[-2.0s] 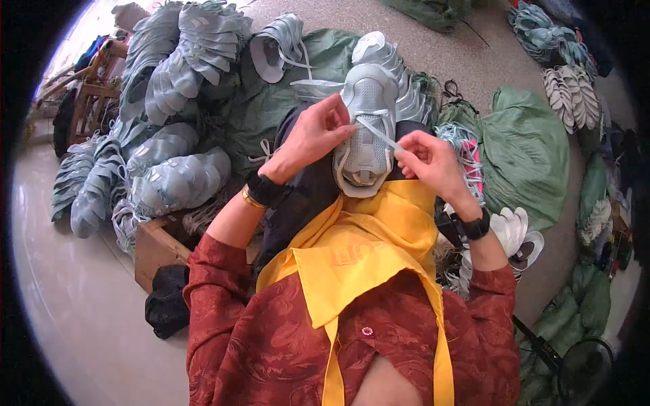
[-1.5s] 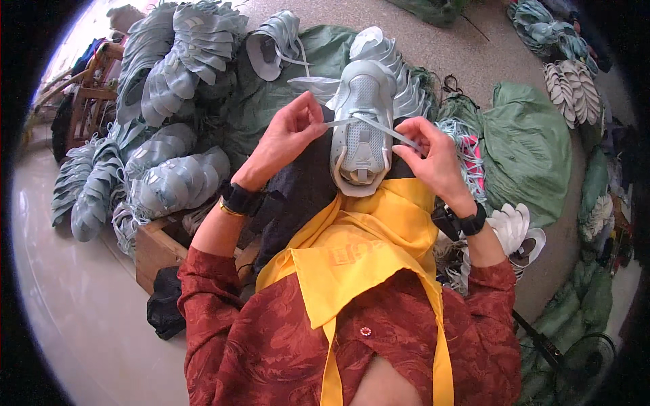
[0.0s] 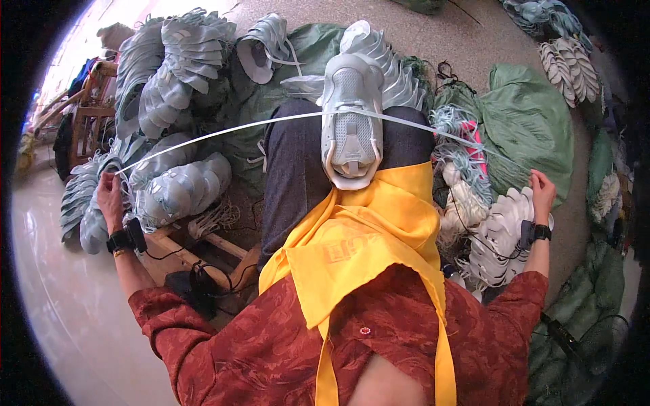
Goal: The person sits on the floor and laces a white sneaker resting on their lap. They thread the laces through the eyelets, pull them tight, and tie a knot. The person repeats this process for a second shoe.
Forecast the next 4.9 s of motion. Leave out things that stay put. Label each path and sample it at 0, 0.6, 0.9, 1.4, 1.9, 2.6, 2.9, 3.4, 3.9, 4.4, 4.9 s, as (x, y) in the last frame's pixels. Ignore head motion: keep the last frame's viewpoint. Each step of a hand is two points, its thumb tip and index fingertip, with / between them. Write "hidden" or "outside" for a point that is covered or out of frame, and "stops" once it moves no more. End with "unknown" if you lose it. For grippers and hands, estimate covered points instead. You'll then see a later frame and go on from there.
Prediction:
left hand: (115, 174)/(115, 177) (124, 160)/(122, 160) (112, 136)/(113, 137) (303, 146)/(298, 149) (324, 119)/(318, 118) (320, 119)/(317, 118) (325, 110)/(320, 112) (330, 113)/(325, 112) (327, 114)/(319, 113) (331, 112)/(322, 111) (332, 127)/(322, 113)
right hand: (534, 174)/(532, 169) (523, 177)/(524, 177) (548, 152)/(545, 148) (394, 125)/(388, 117) (382, 106)/(377, 96) (373, 111)/(376, 104) (375, 110)/(387, 109) (375, 110)/(380, 106) (374, 119)/(380, 113) (377, 122)/(373, 116) (357, 125)/(360, 121)

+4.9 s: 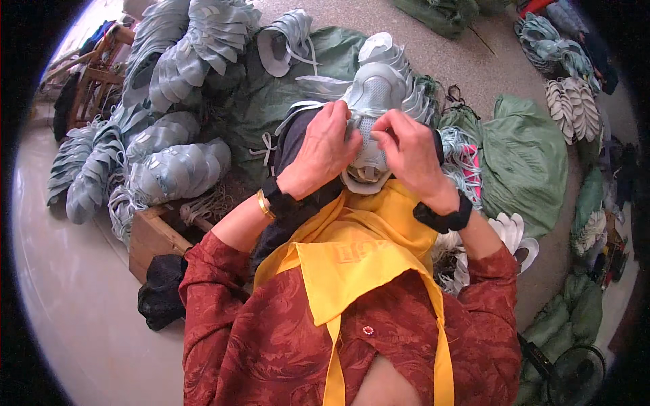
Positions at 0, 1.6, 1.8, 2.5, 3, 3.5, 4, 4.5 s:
left hand: (352, 131)/(345, 115) (251, 108)/(250, 116) (189, 127)/(189, 134) (159, 148)/(159, 155) (326, 135)/(324, 126) (347, 125)/(336, 123) (342, 141)/(335, 136) (344, 121)/(343, 115)
right hand: (379, 133)/(383, 130) (482, 159)/(483, 168) (525, 200)/(524, 208) (508, 197)/(505, 200) (406, 152)/(408, 140) (398, 135)/(403, 127) (409, 147)/(414, 140) (419, 123)/(422, 122)

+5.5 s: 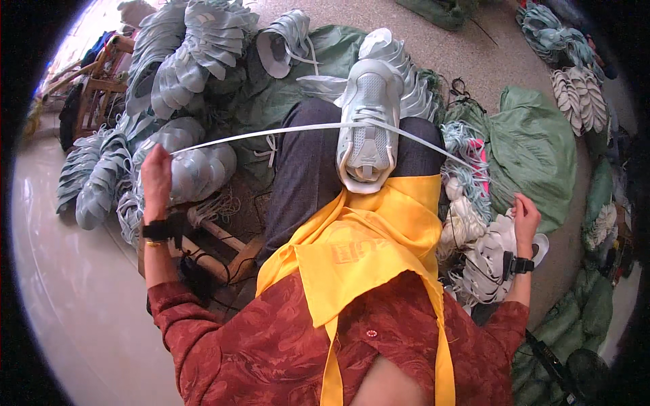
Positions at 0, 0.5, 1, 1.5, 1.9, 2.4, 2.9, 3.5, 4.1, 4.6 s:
left hand: (167, 153)/(164, 154) (140, 160)/(137, 160) (187, 128)/(185, 130) (326, 141)/(322, 141) (331, 130)/(326, 129) (336, 124)/(332, 125) (342, 127)/(335, 126) (344, 126)/(334, 121) (355, 136)/(340, 127) (345, 132)/(341, 124)
right hand: (518, 199)/(515, 192) (515, 194)/(513, 192) (508, 154)/(501, 150) (405, 132)/(399, 122) (399, 128)/(397, 119) (395, 130)/(402, 128) (396, 128)/(403, 126) (394, 141)/(400, 131) (395, 138)/(393, 131) (370, 140)/(373, 135)

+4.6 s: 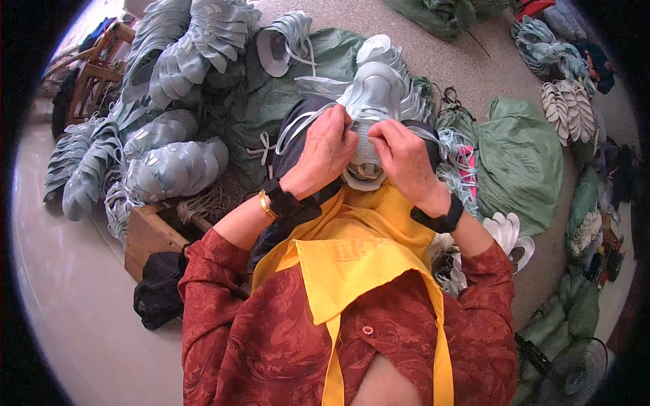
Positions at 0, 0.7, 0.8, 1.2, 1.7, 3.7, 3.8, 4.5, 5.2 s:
pale blue shoelace: (368, 117) (384, 121) (389, 121) (377, 127) (368, 132) (367, 127) (365, 130) (357, 137) (363, 137)
left hand: (348, 131)/(344, 122) (363, 136)/(359, 130) (377, 143)/(376, 135) (340, 123)/(335, 127) (211, 117)/(208, 130) (310, 140)/(303, 138) (302, 141)/(295, 139) (333, 143)/(327, 141) (353, 135)/(345, 128)
right hand: (372, 139)/(376, 135) (424, 119)/(423, 126) (414, 121)/(413, 127) (443, 132)/(442, 142) (503, 194)/(503, 200) (386, 136)/(388, 121) (386, 137)/(388, 121) (372, 124)/(371, 120) (366, 122)/(368, 119)

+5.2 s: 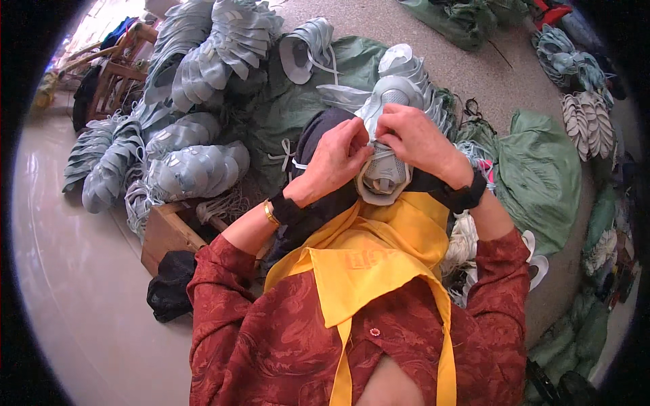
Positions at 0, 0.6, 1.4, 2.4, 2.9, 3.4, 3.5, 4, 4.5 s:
pale blue shoelace: (380, 151) (387, 149) (387, 149) (387, 152) (388, 144) (394, 153) (395, 154) (401, 153) (393, 142)
left hand: (370, 149)/(362, 142) (374, 145)/(370, 140) (363, 137)/(363, 134) (364, 160)/(357, 155) (358, 157)/(355, 154) (352, 157)/(348, 158) (353, 157)/(348, 157) (379, 160)/(373, 155) (381, 161)/(375, 155)
right hand: (383, 136)/(385, 134) (388, 135)/(389, 134) (431, 178)/(439, 181) (424, 177)/(428, 180) (414, 88)/(412, 82) (433, 161)/(442, 171) (451, 165)/(460, 177) (440, 156)/(443, 157) (402, 160)/(408, 157)

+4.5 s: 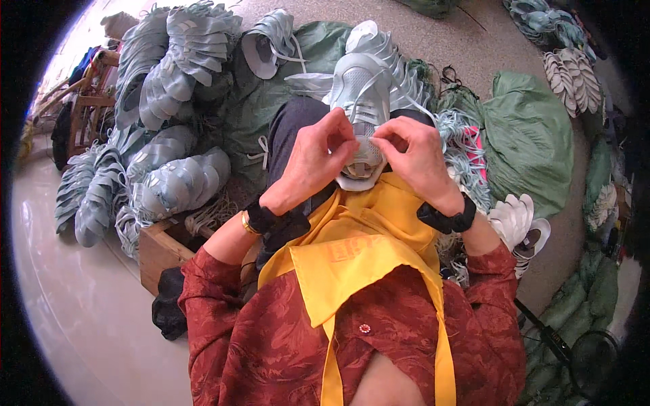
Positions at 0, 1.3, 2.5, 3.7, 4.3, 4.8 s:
pale blue shoelace: (364, 122) (363, 121) (360, 119) (354, 123) (356, 125) (342, 131)
left hand: (354, 145)/(346, 139) (350, 136)/(346, 128) (349, 134)/(344, 127) (339, 135)/(331, 128) (243, 140)/(236, 142) (174, 185)/(172, 187)
right hand: (375, 140)/(381, 136) (377, 132)/(382, 134) (370, 129)/(371, 128) (371, 128)/(375, 125) (417, 109)/(414, 109) (364, 103)/(357, 99)

